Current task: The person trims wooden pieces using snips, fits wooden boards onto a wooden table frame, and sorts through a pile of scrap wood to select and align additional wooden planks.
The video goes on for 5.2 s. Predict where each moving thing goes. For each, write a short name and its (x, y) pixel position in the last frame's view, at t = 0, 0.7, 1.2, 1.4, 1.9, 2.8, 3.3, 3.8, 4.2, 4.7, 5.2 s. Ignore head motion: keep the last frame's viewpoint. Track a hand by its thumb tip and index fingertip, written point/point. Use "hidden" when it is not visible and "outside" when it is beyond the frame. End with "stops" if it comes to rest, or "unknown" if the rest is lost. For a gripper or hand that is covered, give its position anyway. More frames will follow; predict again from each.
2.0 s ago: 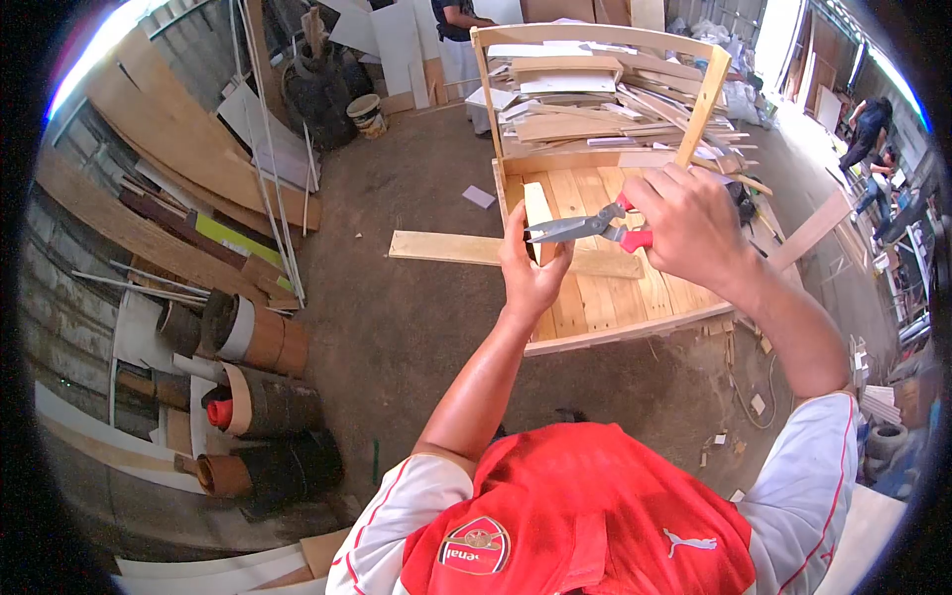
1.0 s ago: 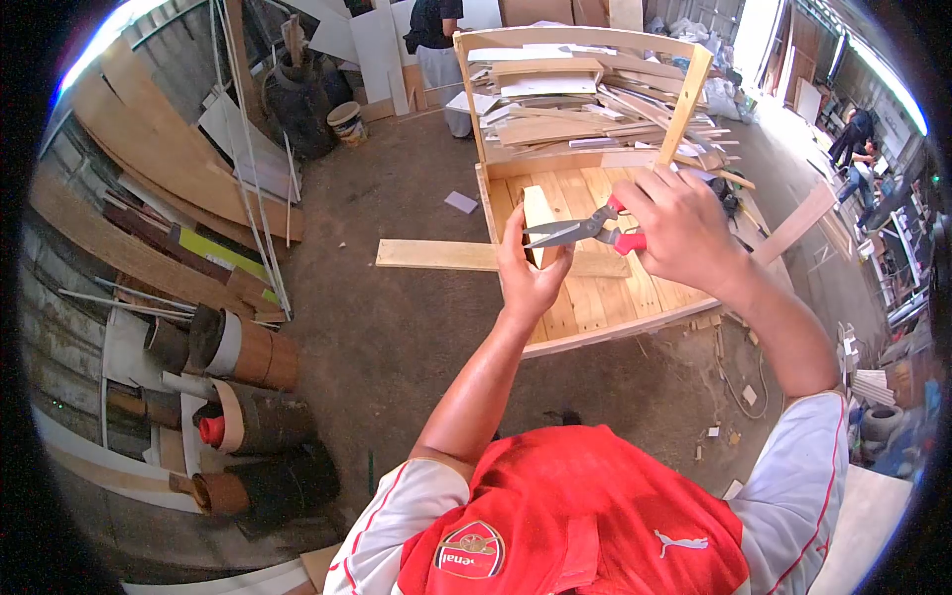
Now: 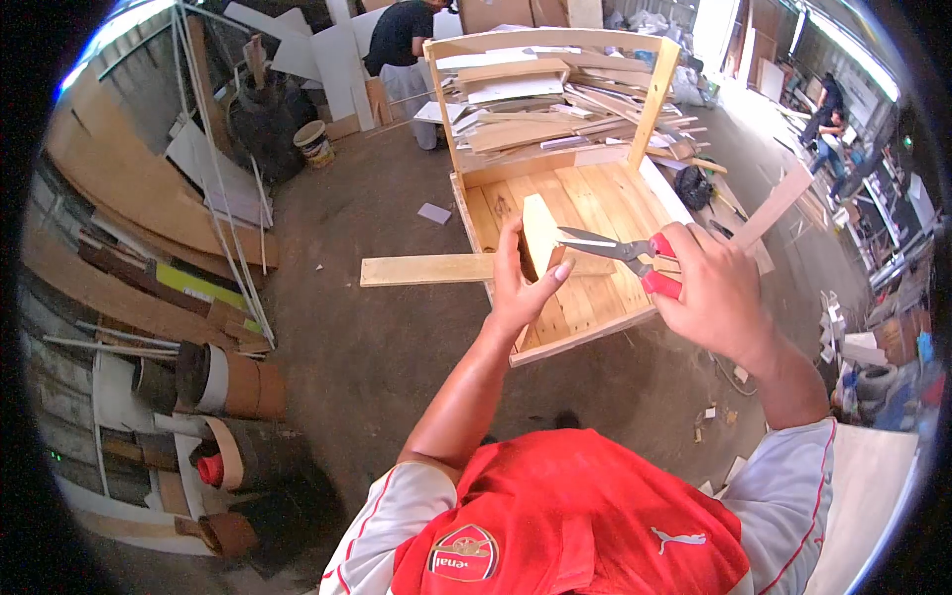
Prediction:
red-handled snips: (626, 253) (620, 283) (602, 301) (599, 309) (605, 305) (612, 301) (617, 266) (617, 233) (612, 230) (617, 239) (618, 239)
left hand: (575, 264)/(535, 213) (564, 273)/(555, 205) (562, 272)/(557, 224) (565, 269)/(560, 222) (568, 268)/(562, 225) (567, 269)/(561, 226) (573, 272)/(545, 195) (582, 255)/(558, 214) stops
right hand: (660, 284)/(671, 250) (644, 321)/(664, 287) (622, 348)/(644, 318) (608, 367)/(631, 333) (613, 360)/(638, 340) (616, 360)/(644, 334) (638, 290)/(646, 248) (663, 233)/(648, 201) (661, 225)/(644, 196) (650, 251)/(650, 217) (653, 233)/(652, 209)

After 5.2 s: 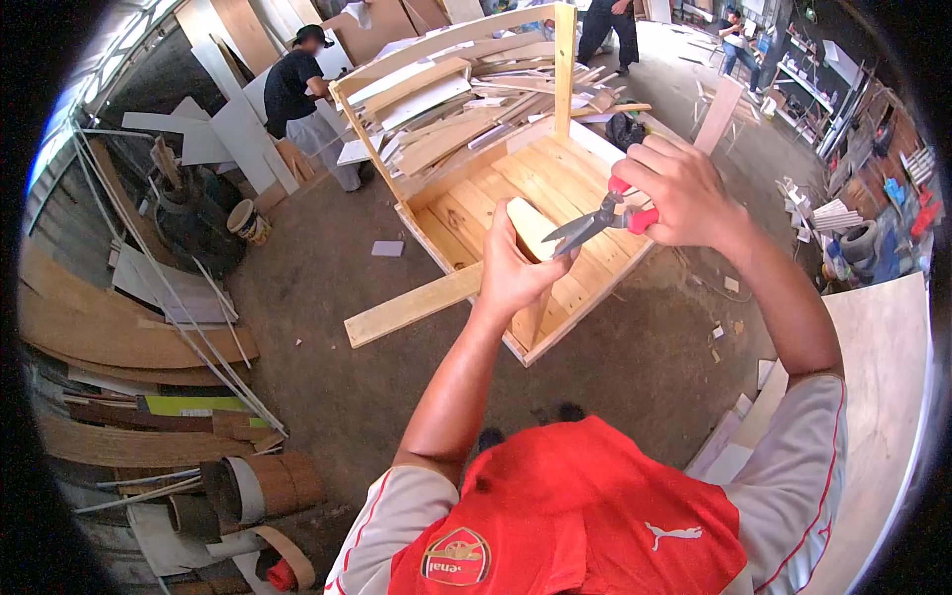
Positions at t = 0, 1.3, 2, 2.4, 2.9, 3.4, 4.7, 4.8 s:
red-handled snips: (604, 217) (575, 182) (599, 202) (574, 233) (548, 238) (537, 274) (543, 285) (543, 285)
left hand: (577, 247)/(538, 212) (575, 246)/(538, 199) (493, 200)/(515, 212) (482, 250)/(494, 248) (489, 282)/(510, 287) (477, 288)/(515, 309) (522, 339)/(493, 308) (523, 337)/(494, 307)
right hand: (634, 199)/(627, 178) (614, 192)/(602, 155) (612, 220)/(610, 194) (593, 252)/(589, 227) (561, 252)/(561, 236) (551, 279)/(545, 258) (531, 260)/(513, 234) (530, 261)/(513, 237)

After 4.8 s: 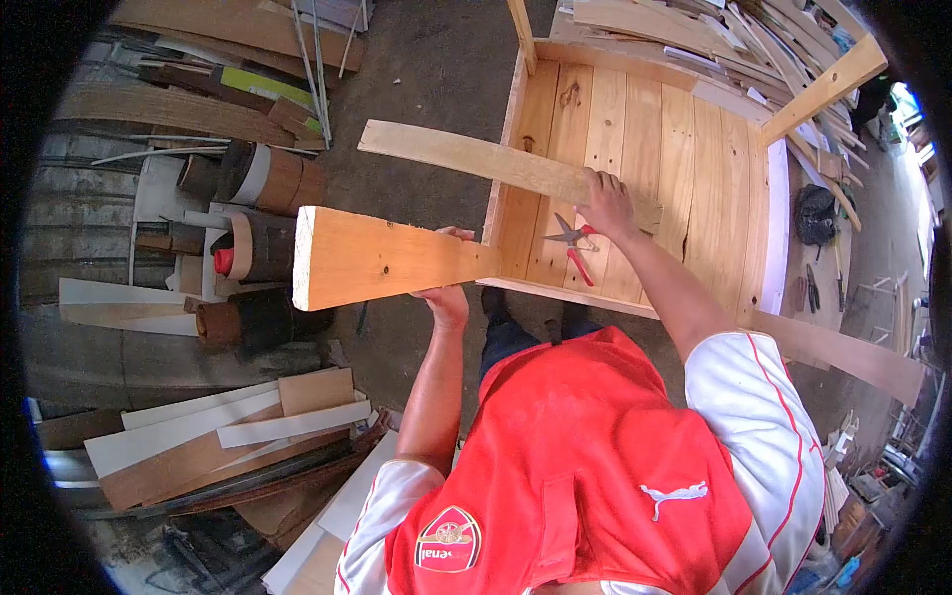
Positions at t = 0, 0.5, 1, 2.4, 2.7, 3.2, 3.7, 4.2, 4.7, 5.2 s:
left hand: (401, 294)/(443, 229) (405, 296)/(441, 229) (413, 297)/(437, 225) (497, 266)/(488, 256) (498, 264)/(490, 257) (499, 268)/(486, 266) (501, 305)/(469, 286) (498, 311)/(472, 293) (504, 265)/(494, 258) (503, 264)/(491, 258)
right hand: (580, 208)/(588, 170) (578, 208)/(586, 172) (580, 208)/(586, 172) (546, 247)/(543, 241) (497, 264)/(486, 259) (514, 268)/(506, 264) (583, 279)/(588, 232) (612, 276)/(612, 243) (529, 69)/(542, 52) outside

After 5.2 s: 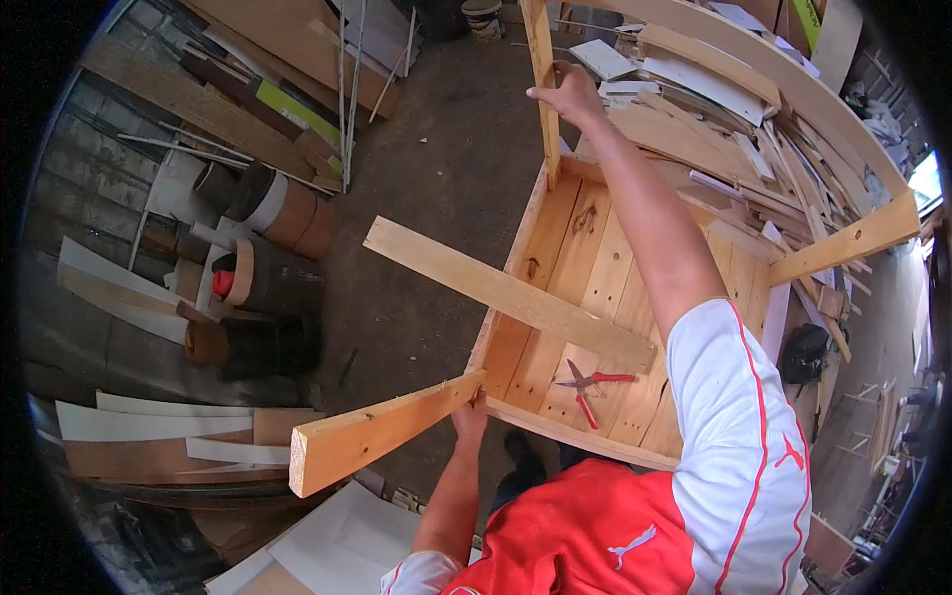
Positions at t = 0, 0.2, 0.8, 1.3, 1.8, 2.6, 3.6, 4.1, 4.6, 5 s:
left hand: (484, 388)/(474, 380) (483, 387)/(474, 379) (483, 389)/(474, 380) (475, 391)/(458, 383) (487, 389)/(473, 387) (490, 396)/(483, 396) (549, 440)/(555, 430) (556, 444)/(554, 431) stops
right hand: (528, 94)/(547, 66) (529, 92)/(550, 66) (541, 99)/(561, 69) (766, 237)/(776, 241) (814, 261)/(817, 268) (811, 266)/(816, 271) (739, 480)/(742, 482) (740, 478)/(740, 481) (726, 478)/(726, 485) (607, 395)/(631, 366)

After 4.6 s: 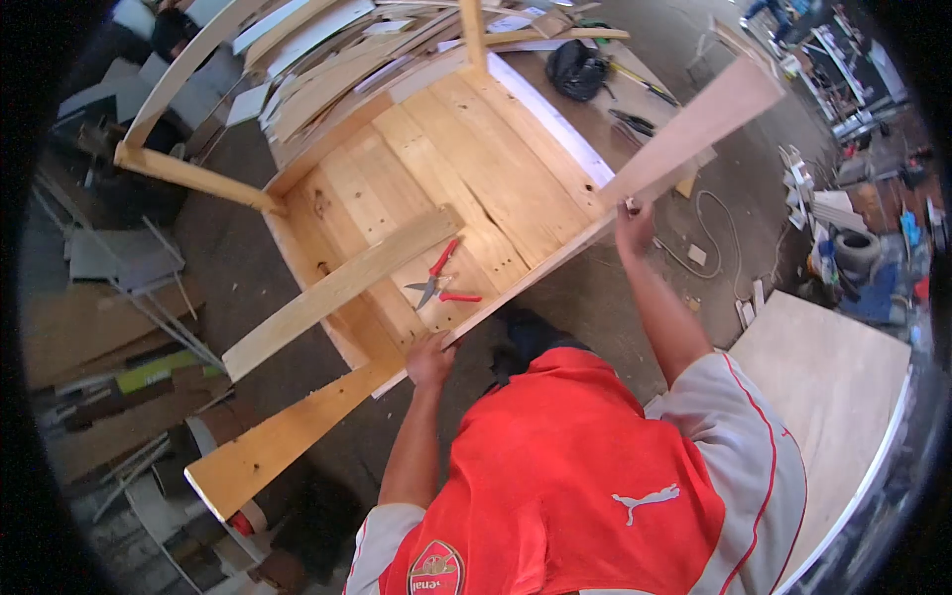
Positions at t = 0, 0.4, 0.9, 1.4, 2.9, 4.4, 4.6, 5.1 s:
long curved wooden plank: (339, 287) (339, 287) (340, 290) (417, 286) (531, 273) (488, 231) (486, 229) (480, 233)
left hand: (460, 343)/(446, 337) (464, 342)/(444, 335) (462, 345)/(443, 336) (363, 337)/(379, 325) (352, 535)/(318, 509) (266, 509)/(247, 486) (266, 506)/(239, 485) (262, 500)/(238, 485)
right hand: (617, 201)/(628, 204) (440, 271)/(426, 235) (414, 269)/(389, 243) (529, 280)/(507, 238) (710, 258)/(739, 207) (690, 242)/(732, 179) (696, 243)/(733, 176) (690, 236)/(738, 173)

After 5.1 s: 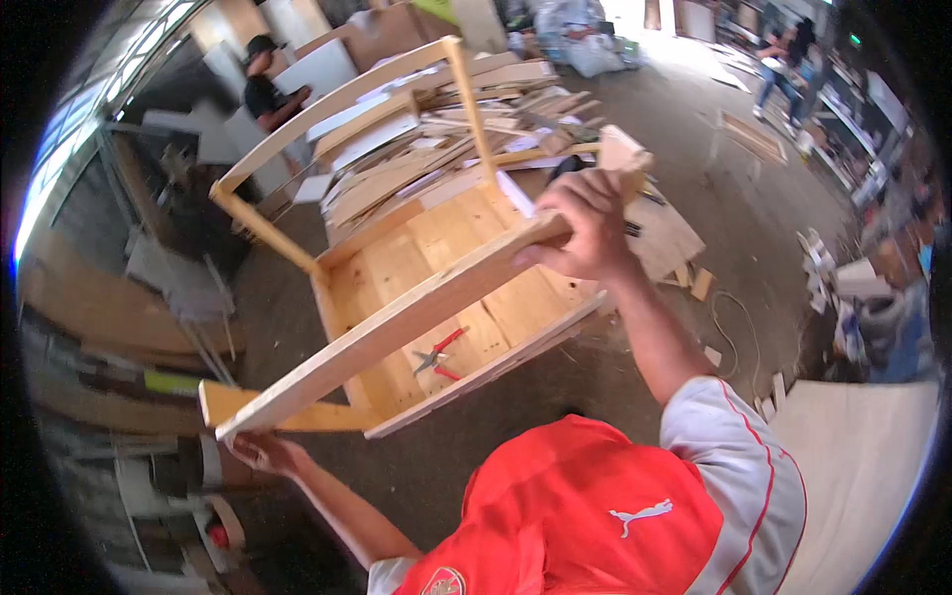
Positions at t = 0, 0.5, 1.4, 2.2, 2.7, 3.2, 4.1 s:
long curved wooden plank: (440, 295) (353, 344) (437, 294) (369, 338) (334, 355) (328, 359) (316, 368)
left hand: (239, 435)/(228, 427) (230, 434)/(219, 424) (213, 433)/(212, 417) (204, 434)/(216, 408) (192, 417)/(195, 395) (201, 404)/(189, 385) (172, 422)/(195, 394)

